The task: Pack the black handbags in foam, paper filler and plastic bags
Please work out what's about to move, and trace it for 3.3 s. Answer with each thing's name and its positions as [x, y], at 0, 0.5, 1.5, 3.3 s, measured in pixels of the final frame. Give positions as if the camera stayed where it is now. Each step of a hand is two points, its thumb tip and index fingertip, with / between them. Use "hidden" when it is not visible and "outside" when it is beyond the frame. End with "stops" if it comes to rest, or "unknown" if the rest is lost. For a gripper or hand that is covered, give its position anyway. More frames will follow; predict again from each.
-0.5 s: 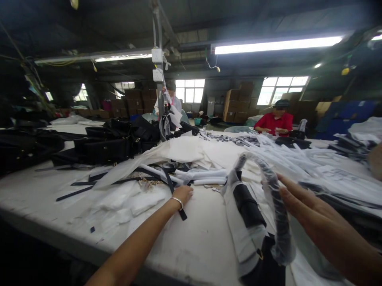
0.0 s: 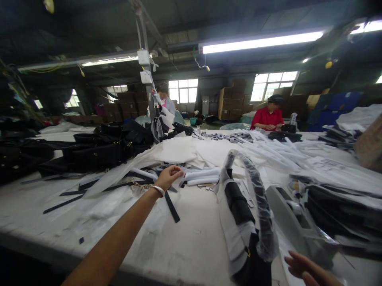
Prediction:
black handbag with plastic-wrapped handle: [242, 222] [242, 222] [242, 225] [260, 233]
translucent plastic wrapping strip: [178, 181] [188, 251] outside [235, 228]
left hand: [185, 172]/[184, 170] [200, 224]/[199, 226] outside [250, 157]/[243, 158]

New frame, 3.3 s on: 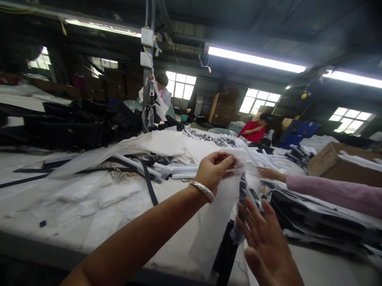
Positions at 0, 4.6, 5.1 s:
small translucent plastic sleeve: hidden [133, 191] [172, 248]
left hand: [241, 156]/[233, 157] [145, 178]/[147, 174] [177, 244]/[173, 245]

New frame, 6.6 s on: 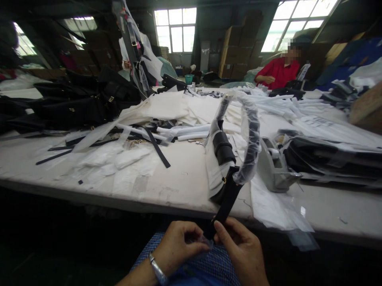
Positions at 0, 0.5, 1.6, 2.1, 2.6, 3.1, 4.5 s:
black handbag with plastic-wrapped handle: [226, 164] [225, 164] [225, 159] [223, 158] [221, 159] [219, 159] [223, 158]
small translucent plastic sleeve: [205, 242] [208, 241] [224, 213] [222, 209] [226, 197] [222, 200] [216, 196]
left hand: [209, 249]/[205, 243] [217, 224]/[216, 225] [229, 191]/[225, 190] [225, 194]/[224, 194] [222, 198]/[229, 199] [221, 225]/[233, 212] [226, 194]/[218, 196]
right hand: [215, 225]/[214, 223] [227, 223]/[223, 214] [232, 193]/[227, 196] [228, 193]/[226, 201] [231, 193]/[227, 207] [225, 193]/[228, 211] [298, 163]/[294, 165]

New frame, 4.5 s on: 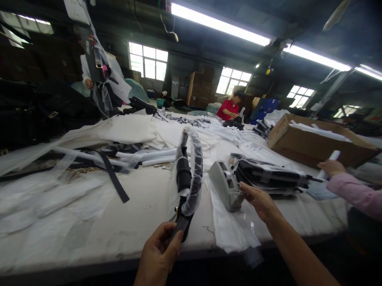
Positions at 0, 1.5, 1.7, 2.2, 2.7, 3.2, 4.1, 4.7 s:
black handbag with plastic-wrapped handle: [184, 187] [181, 185] [181, 185] [181, 186] [179, 187] [178, 186] [170, 187] [185, 188]
small translucent plastic sleeve: [178, 232] [176, 233] [177, 233] [179, 237] [179, 238] [179, 240] [177, 243] [175, 246]
left hand: [186, 229]/[180, 230] [184, 229]/[182, 233] [184, 230]/[182, 234] [181, 233]/[181, 242] [183, 235]/[181, 250] [185, 236]/[180, 248] [178, 233]/[178, 244] [176, 231]/[176, 243]
right hand: [242, 184]/[241, 185] [183, 226]/[186, 235] [183, 226]/[186, 235] [187, 233]/[185, 233] [183, 230]/[182, 230] [187, 233]/[184, 237] [170, 235]/[170, 239] [225, 231]/[219, 224]

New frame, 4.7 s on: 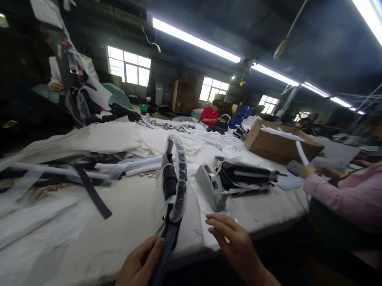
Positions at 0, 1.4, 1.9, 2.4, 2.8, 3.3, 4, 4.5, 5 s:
black handbag with plastic-wrapped handle: [171, 195] hidden [195, 138] stops
right hand: [210, 230]/[205, 225] [179, 214]/[176, 203] [252, 206]/[255, 198] [256, 188]/[249, 183] [258, 180]/[250, 177] [257, 171]/[252, 171] [250, 167]/[244, 166] [251, 167]/[246, 166] [252, 169]/[249, 167]

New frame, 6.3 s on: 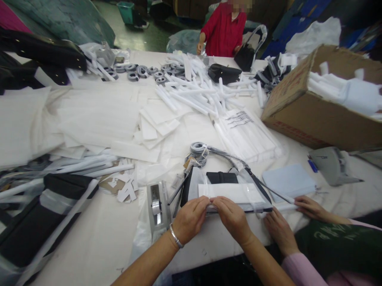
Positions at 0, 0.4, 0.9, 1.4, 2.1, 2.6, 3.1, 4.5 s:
left hand: [205, 211]/[212, 202] [205, 210]/[212, 198] [202, 210]/[205, 194] [198, 209]/[206, 201] [199, 210]/[205, 203] [199, 211]/[207, 201] [194, 205]/[205, 203] [195, 206]/[204, 203]
right hand: [217, 206]/[209, 202] [214, 201]/[211, 199] [211, 199]/[210, 199] [210, 199]/[211, 201] [209, 194]/[212, 188] [214, 191]/[214, 188] [169, 238]/[167, 230] [160, 251]/[159, 258]

